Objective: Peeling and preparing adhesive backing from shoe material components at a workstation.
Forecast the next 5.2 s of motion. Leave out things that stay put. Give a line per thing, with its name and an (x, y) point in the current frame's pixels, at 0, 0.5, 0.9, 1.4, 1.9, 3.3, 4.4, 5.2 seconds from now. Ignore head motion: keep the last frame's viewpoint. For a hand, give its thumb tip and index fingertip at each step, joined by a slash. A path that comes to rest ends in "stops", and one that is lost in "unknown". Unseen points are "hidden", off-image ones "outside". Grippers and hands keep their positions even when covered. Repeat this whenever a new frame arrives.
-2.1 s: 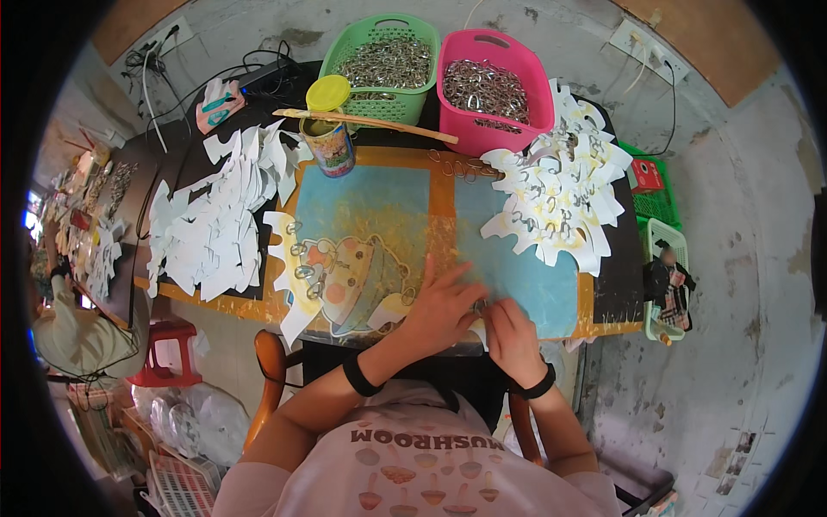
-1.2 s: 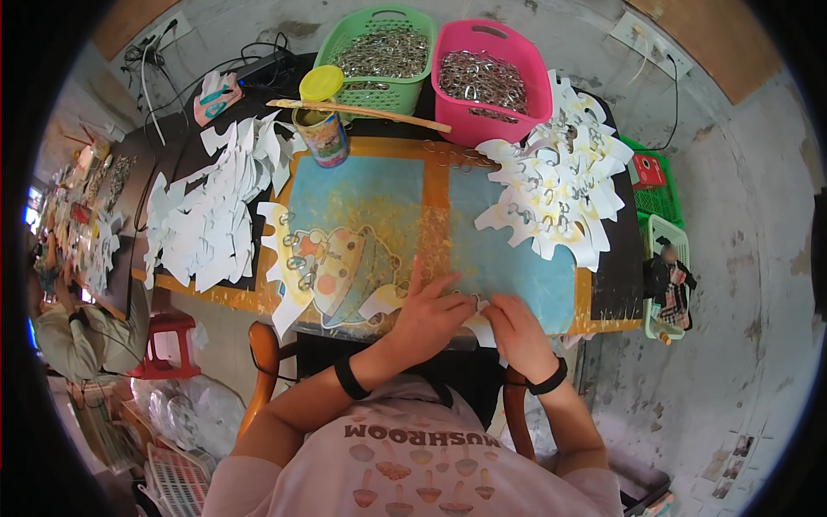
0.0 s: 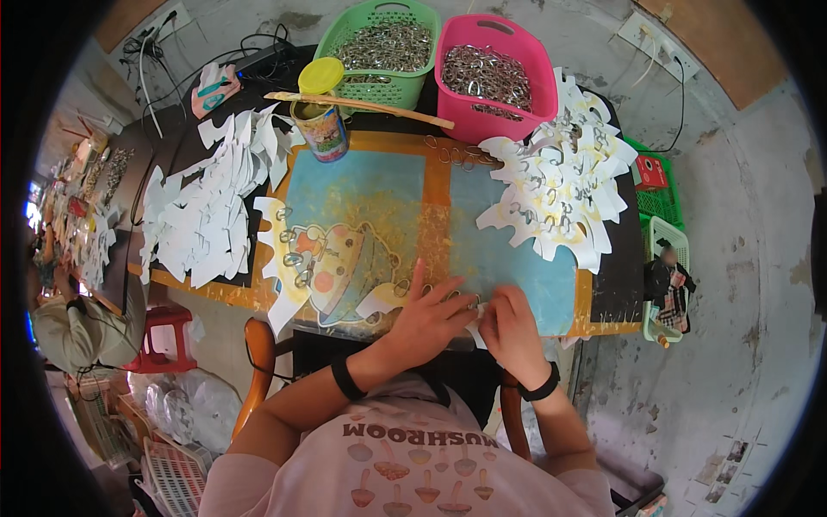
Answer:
left hand: (456, 323)/(470, 316) (456, 324)/(471, 316) (456, 323)/(475, 314) (456, 322)/(477, 311) (469, 310)/(477, 305) (458, 321)/(461, 313) (452, 327)/(453, 316) (435, 369)/(434, 358)
right hand: (489, 316)/(492, 309) (486, 313)/(491, 308) (492, 309)/(499, 306) (498, 321)/(493, 314) (498, 323)/(493, 308) (479, 334)/(482, 320) (474, 327)/(488, 300) (461, 318)/(480, 273)

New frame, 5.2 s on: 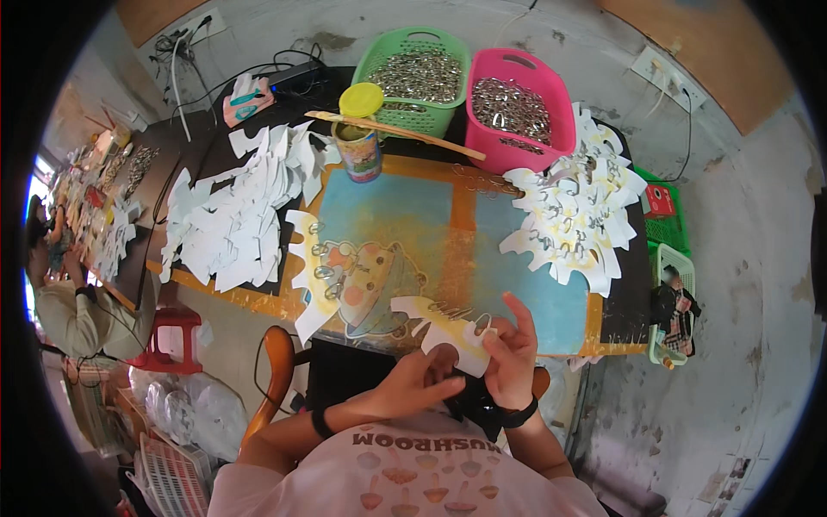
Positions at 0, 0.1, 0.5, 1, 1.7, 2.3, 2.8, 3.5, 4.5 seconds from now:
white notched shoe piece with metal rings: (447, 330) (444, 326) (450, 337) (430, 330) (431, 323) (434, 317) (441, 322) (446, 313) (425, 313)
left hand: (455, 382)/(453, 372) (459, 353)/(460, 339) (464, 346)/(467, 334) (465, 350)/(464, 331) (459, 347)/(458, 328) (459, 348)/(455, 327) (458, 344)/(458, 322) (434, 313)/(443, 308) (444, 339)/(442, 322)
right hand: (482, 334)/(500, 294) (476, 337)/(497, 295) (499, 336)/(503, 295) (478, 338)/(479, 325) (473, 336)/(474, 326) (474, 330)/(477, 322) (475, 325)/(489, 292) (478, 334)/(480, 326) (460, 324)/(462, 316)

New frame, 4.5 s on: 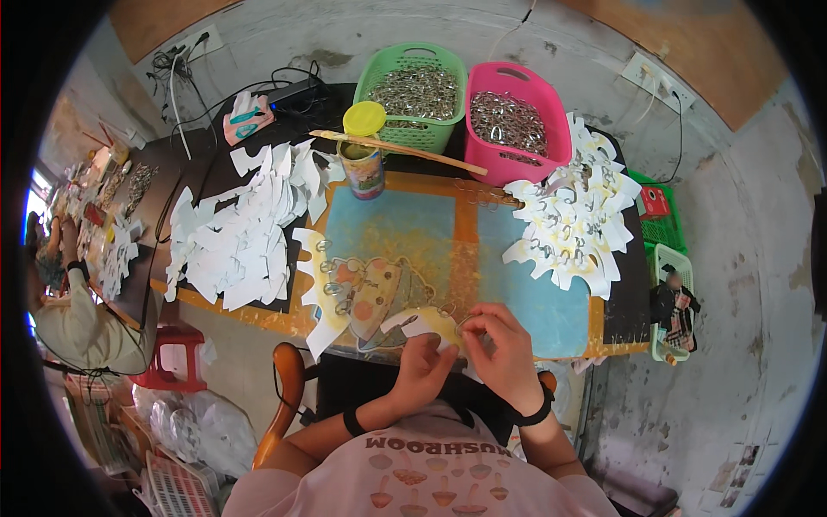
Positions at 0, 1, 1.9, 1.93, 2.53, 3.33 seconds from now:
white notched shoe piece with metal rings: (434, 324) (421, 329) (423, 338) (422, 338) (437, 347) (443, 349)
left hand: (453, 348)/(451, 332) (445, 376)/(425, 335) (446, 353)/(454, 312) (449, 348)/(458, 310) (444, 347)/(447, 345) (439, 352)/(452, 346)
right hand: (469, 333)/(471, 326) (462, 349)/(457, 336) (457, 341)/(454, 331) (458, 342)/(455, 332) (474, 348)/(468, 337) (477, 360)/(467, 337)

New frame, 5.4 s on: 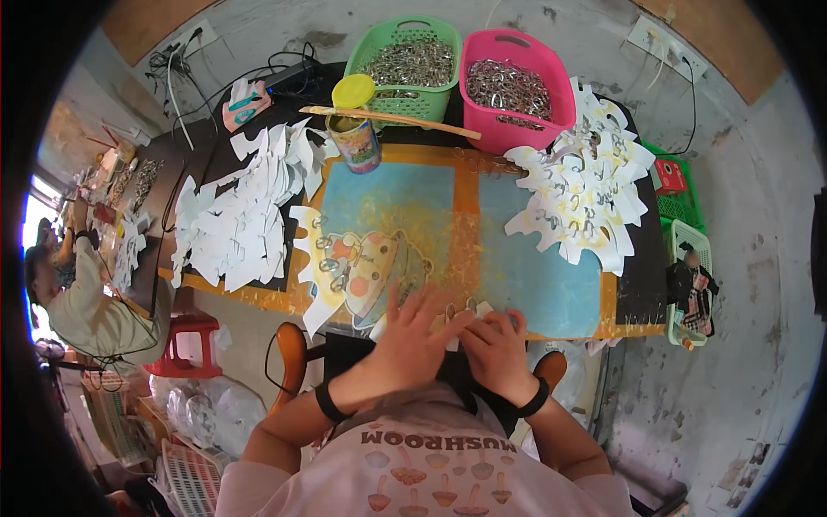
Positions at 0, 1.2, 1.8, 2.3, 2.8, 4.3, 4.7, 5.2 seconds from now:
white notched shoe piece with metal rings: (447, 332) (447, 332) (448, 331) (449, 332) (451, 331) (433, 338) (422, 341) (426, 340)
left hand: (440, 342)/(460, 317) (438, 319)/(460, 298) (429, 330)/(442, 308) (438, 327)/(446, 319) (436, 348)/(439, 337) (435, 334)/(441, 342) (430, 336)/(434, 324) (421, 326)/(435, 323)
right hand: (470, 348)/(457, 328) (469, 347)/(454, 327) (470, 333)/(463, 316) (465, 332)/(461, 317) (472, 339)/(461, 327) (449, 336)/(451, 293) (444, 349)/(446, 296) (447, 348)/(462, 288)

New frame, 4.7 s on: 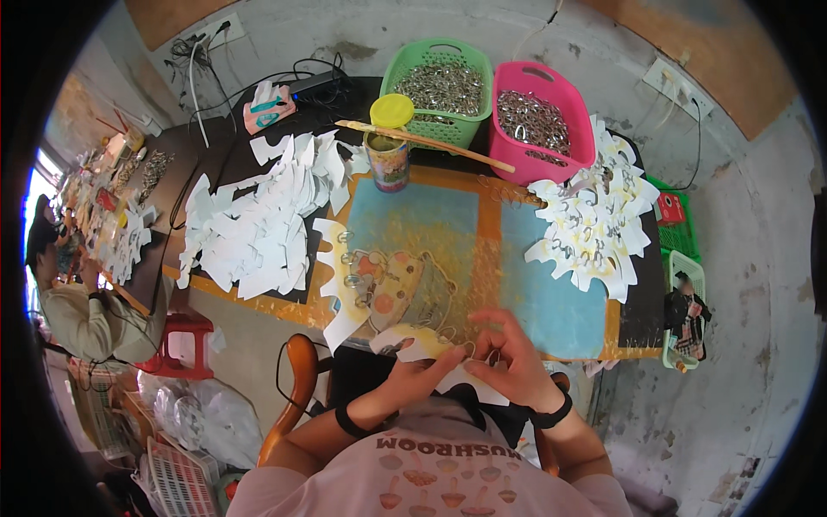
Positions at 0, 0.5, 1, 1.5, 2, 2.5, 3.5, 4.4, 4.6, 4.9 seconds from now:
white notched shoe piece with metal rings: (446, 359) (449, 359) (460, 355) (460, 358) (452, 332) (444, 332) (452, 325) (469, 345) (473, 341) (477, 344)
left hand: (453, 354)/(456, 343) (445, 345)/(457, 343) (458, 362)/(456, 373) (450, 367)/(462, 366) (442, 338)/(439, 317) (433, 336)/(438, 323) (452, 344)/(449, 324) (444, 365)/(418, 327) (464, 345)/(471, 308) (470, 341)/(479, 314)
right hand: (467, 367)/(472, 317) (471, 367)/(486, 311) (476, 355)/(479, 323) (481, 345)/(486, 316) (480, 342)/(483, 316) (480, 341)/(469, 328) (478, 340)/(481, 331) (486, 341)/(481, 332) (485, 343)/(481, 333) (487, 349)/(484, 339)

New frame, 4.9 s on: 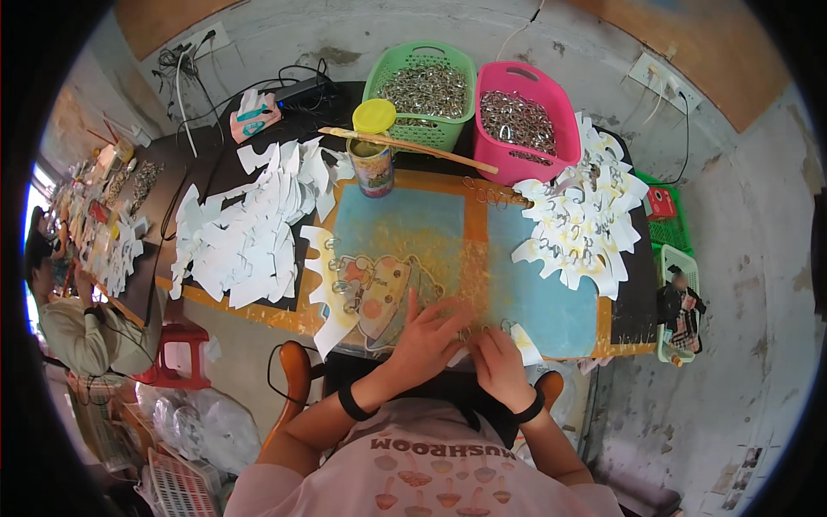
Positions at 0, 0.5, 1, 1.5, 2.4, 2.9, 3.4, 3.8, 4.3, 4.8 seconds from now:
left hand: (460, 343)/(467, 316) (452, 346)/(457, 344) (455, 347)/(463, 342) (453, 348)/(460, 345) (450, 349)/(457, 345) (458, 343)/(464, 332) (457, 340)/(456, 332) (444, 354)/(456, 341) (452, 343)/(461, 336) (441, 355)/(451, 345)
right hand: (477, 351)/(474, 341) (476, 348)/(471, 337) (483, 359)/(474, 346) (483, 355)/(471, 341) (478, 357)/(477, 330) (474, 360)/(479, 336) (474, 363)/(476, 343) (477, 363)/(473, 344) (474, 370)/(461, 352) (472, 371)/(461, 347)

